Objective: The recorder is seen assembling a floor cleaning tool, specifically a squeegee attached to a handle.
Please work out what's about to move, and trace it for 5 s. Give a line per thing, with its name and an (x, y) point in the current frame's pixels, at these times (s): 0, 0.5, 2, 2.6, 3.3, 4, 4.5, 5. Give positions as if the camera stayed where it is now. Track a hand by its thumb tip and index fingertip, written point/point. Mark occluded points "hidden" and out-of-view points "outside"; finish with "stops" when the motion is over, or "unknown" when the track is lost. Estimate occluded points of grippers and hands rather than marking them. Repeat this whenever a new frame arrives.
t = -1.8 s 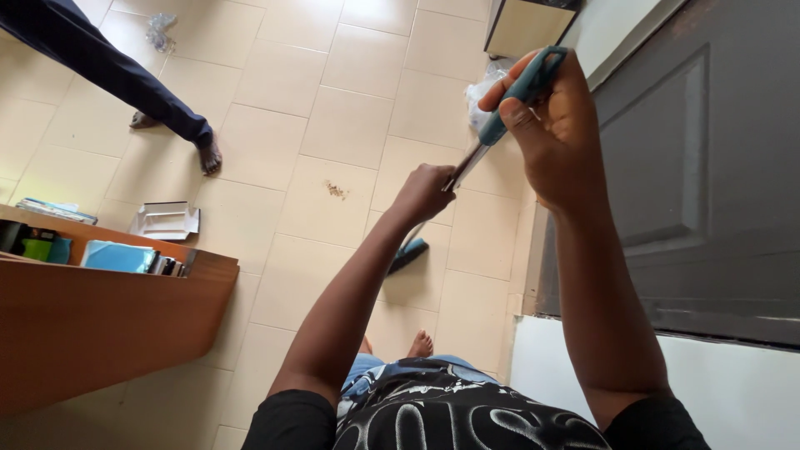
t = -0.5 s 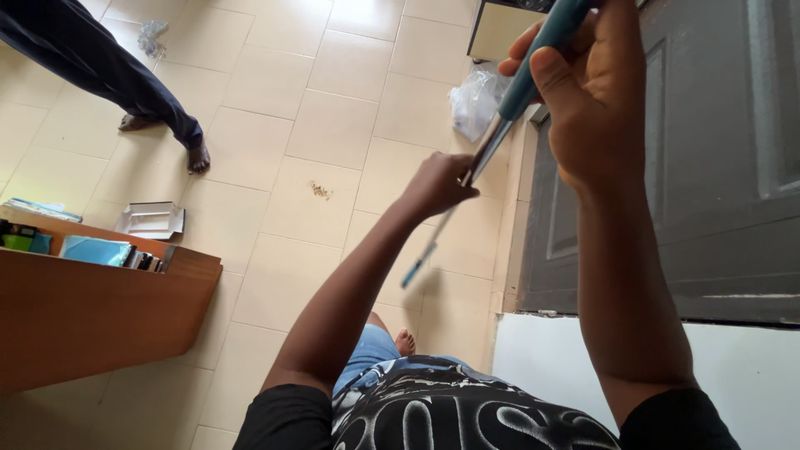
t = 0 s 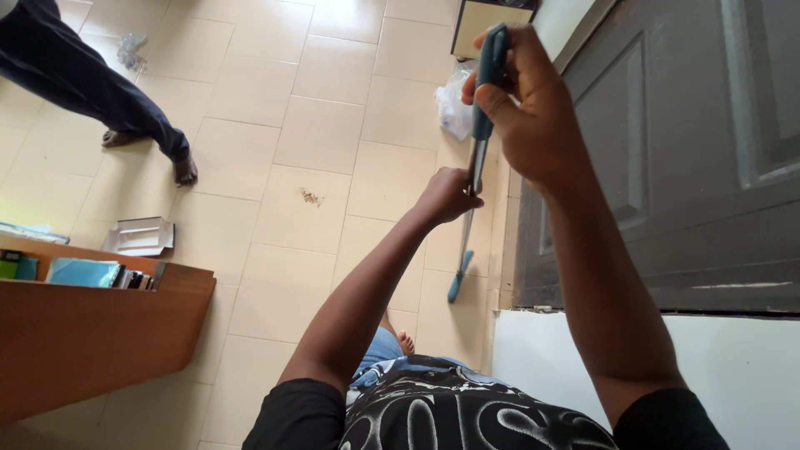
teal broom with metal handle: (476, 165) (450, 126) (388, 31) (463, 22) (441, 4) outside outside outside
left hand: (479, 204)/(475, 194) (445, 161)/(445, 150) (401, 91)/(399, 76) (468, 81)/(461, 71) (428, 57)/(431, 45) (396, 44)/(403, 35) (415, 60)/(419, 57) (368, 53)/(374, 43)
right hand: (478, 89)/(479, 47) (475, 47)/(483, 20) outside outside outside outside outside outside

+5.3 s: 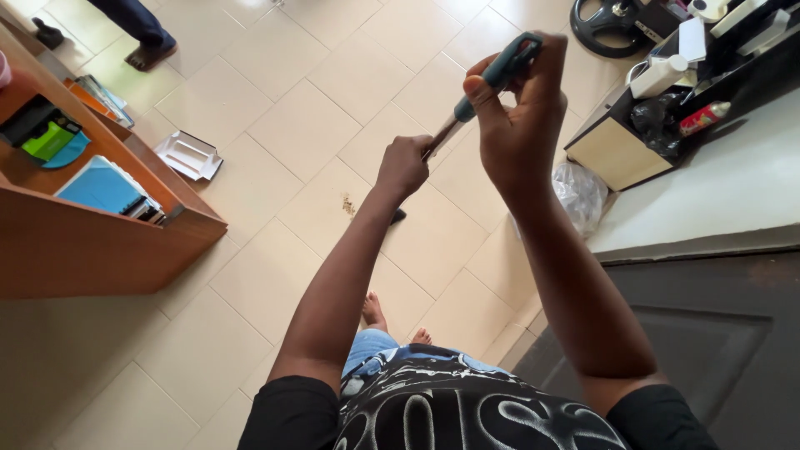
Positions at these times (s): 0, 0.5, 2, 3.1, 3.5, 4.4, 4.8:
teal broom with metal handle: (441, 136) (405, 114) (299, 104) (359, 58) (391, 49) (406, 27) (406, 9)
left hand: (421, 156)/(433, 150) (391, 129)/(402, 127) (316, 132)/(325, 126) (362, 112)/(368, 109) (397, 116)/(394, 108) (396, 67)/(392, 59) (394, 62)/(392, 54)
right hand: (464, 73)/(505, 63) (413, 60)/(456, 52) (236, 44)/(264, 26) outside outside outside outside

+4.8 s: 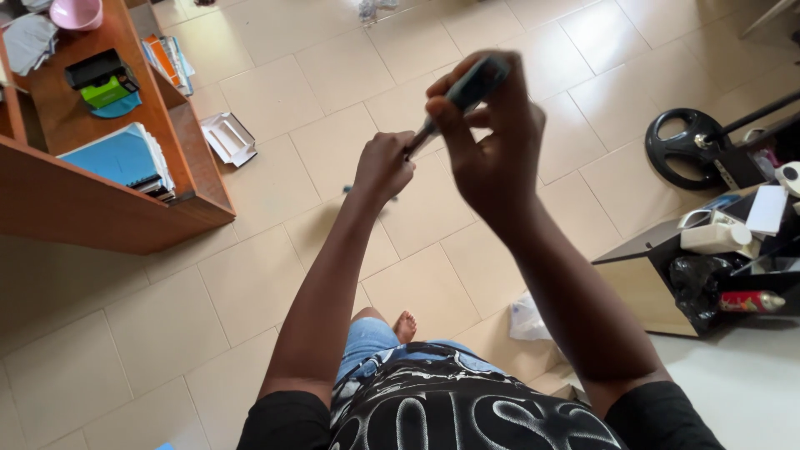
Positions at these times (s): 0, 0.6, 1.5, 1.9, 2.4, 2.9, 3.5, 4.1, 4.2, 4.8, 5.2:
teal broom with metal handle: (419, 139) (381, 147) (329, 94) (318, 76) (381, 73) (480, 138) (509, 148) (500, 142) (498, 143) (510, 99) (476, 67)
left hand: (409, 163)/(410, 155) (376, 187)/(379, 181) (345, 124)/(343, 116) (345, 105)/(337, 95) (397, 127)/(392, 108) (474, 185)/(471, 173) (495, 177)/(492, 163) (476, 153)/(478, 148) (472, 150)/(473, 147) (489, 148)/(489, 130) (464, 125)/(458, 115)
right hand: (429, 95)/(457, 78) (373, 51)/(401, 16) (295, 37)/(309, 16) (281, 26)/(294, 2) outside (521, 24)/outside (557, 91)/(588, 72) (547, 128)/(580, 107) (547, 128)/(581, 109) outside outside

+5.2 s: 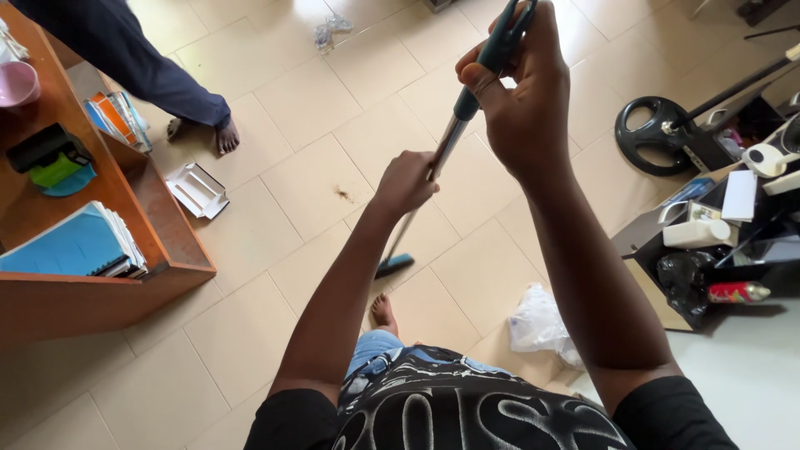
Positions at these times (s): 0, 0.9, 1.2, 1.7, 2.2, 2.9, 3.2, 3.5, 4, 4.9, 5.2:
teal broom with metal handle: (444, 150) (381, 105) (369, 100) (354, 92) (323, 102) (303, 64) (309, 60) (325, 34) outside outside outside
left hand: (439, 189)/(431, 180) (381, 126)/(378, 119) (373, 121)/(370, 115) (348, 132)/(357, 131) (323, 147)/(330, 146) (311, 102)/(322, 100) (317, 86)/(328, 76) (330, 59)/(339, 50) (392, 58)/(378, 51) (404, 40)/(395, 31) (400, 40)/(396, 31)
right hand: (471, 63)/(495, 38) (378, 66)/(401, 46) (362, 61)/(387, 39) outside (300, 2)/outside outside (282, 12)/outside outside outside outside outside

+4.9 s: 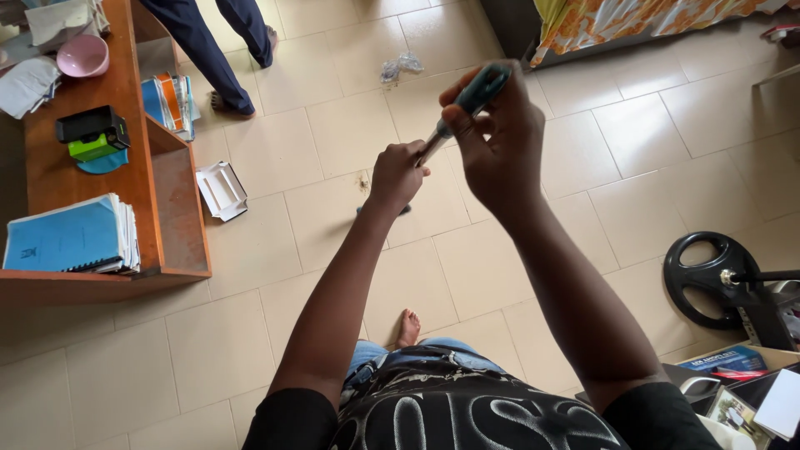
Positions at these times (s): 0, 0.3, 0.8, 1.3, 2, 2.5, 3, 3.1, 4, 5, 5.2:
teal broom with metal handle: (430, 146) (436, 149) (477, 138) (511, 159) (482, 116) (448, 73) (416, 41) (408, 39) (358, 20) (327, 2) (331, 4)
left hand: (429, 168)/(422, 158) (428, 161)/(426, 153) (464, 160)/(460, 147) (487, 201)/(491, 189) (463, 147)/(472, 131) (435, 109)/(444, 97) (413, 80)/(419, 69) (408, 78)/(414, 69) (368, 79)/(367, 80) (354, 45)/(343, 33) (354, 52)/(348, 50)
right hand: (443, 104)/(465, 84) (455, 123)/(475, 103) (528, 96)/(561, 66) (571, 51)/(595, 22) (527, 49)/(553, 35) (473, 2)/outside outside outside outside outside outside

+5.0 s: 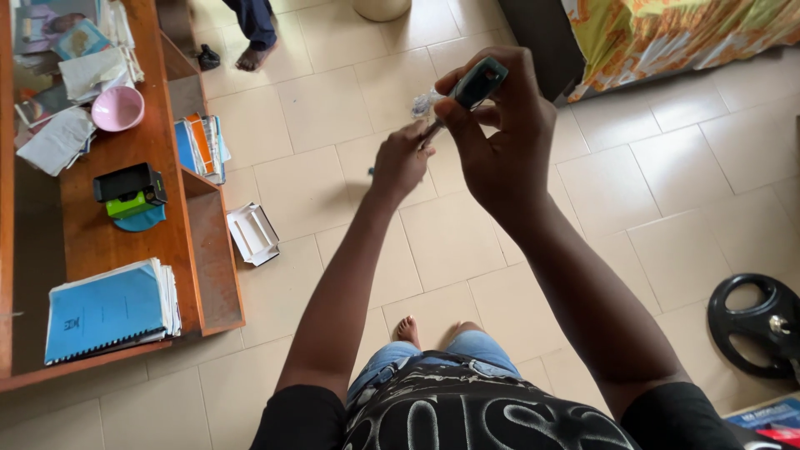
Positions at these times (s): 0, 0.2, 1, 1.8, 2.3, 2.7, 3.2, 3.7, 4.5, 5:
teal broom with metal handle: (430, 135) (439, 142) (445, 181) (429, 241) (380, 301) (326, 341) (280, 389) (247, 429) (240, 390) (262, 352)
left hand: (434, 146)/(424, 136) (436, 156)/(430, 155) (428, 189)/(431, 193) (404, 248)/(405, 248) (373, 291)/(343, 269) (321, 331)/(317, 324) (286, 368)/(264, 346) (273, 381)/(271, 378) (266, 375)/(271, 372) (289, 328)/(291, 323)
right hand: (437, 96)/(468, 71) (455, 98)/(492, 72) (457, 192)/(459, 173) (451, 281)/(457, 272) (385, 355)/(389, 344) (311, 419)/(320, 403) outside outside (152, 408)/(158, 383) (185, 382)/(180, 367)

